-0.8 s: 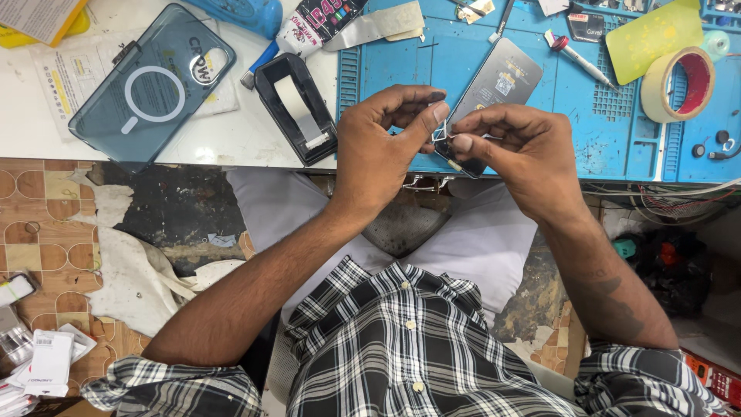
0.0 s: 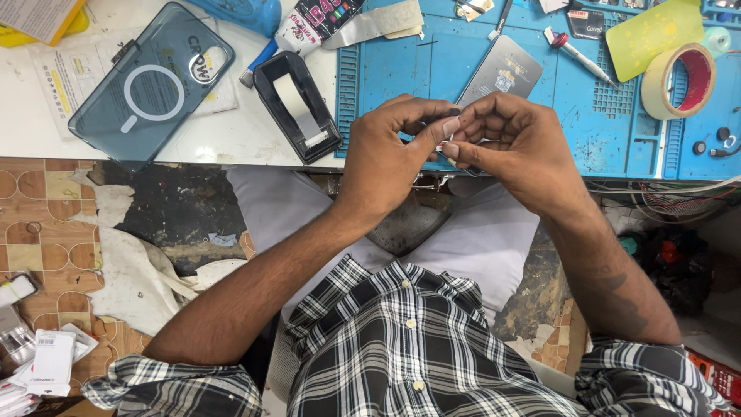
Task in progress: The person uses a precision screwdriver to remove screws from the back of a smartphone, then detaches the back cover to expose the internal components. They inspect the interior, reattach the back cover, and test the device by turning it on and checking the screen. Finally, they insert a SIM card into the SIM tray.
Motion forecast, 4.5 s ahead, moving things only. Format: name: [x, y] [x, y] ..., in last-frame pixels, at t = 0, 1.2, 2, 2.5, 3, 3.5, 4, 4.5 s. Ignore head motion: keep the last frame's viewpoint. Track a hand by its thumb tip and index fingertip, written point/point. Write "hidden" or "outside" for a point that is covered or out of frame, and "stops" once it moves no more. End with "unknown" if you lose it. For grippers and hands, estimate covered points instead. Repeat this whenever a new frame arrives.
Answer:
light blue smartphone with dark screen: [496, 88] [511, 105] [521, 126] [549, 76] [612, 107] [571, 145] [562, 159] [547, 172]
small SIM card tray: [446, 139] [620, 79] [548, 91] [611, 79] [674, 103] [605, 126] [583, 140] [571, 151]
left hand: [451, 126]/[453, 114] [491, 141]/[491, 65] [490, 152]/[486, 124] [538, 105]/[537, 25] [590, 131]/[581, 112] [542, 161]/[523, 151] [535, 179]/[513, 164] [523, 189]/[500, 176]
right hand: [452, 148]/[457, 124] [607, 97]/[622, 59] [543, 113]/[546, 71] [605, 97]/[623, 54] [667, 114]/[705, 73] [597, 144]/[606, 102] [586, 156]/[581, 119] [569, 171]/[564, 143]

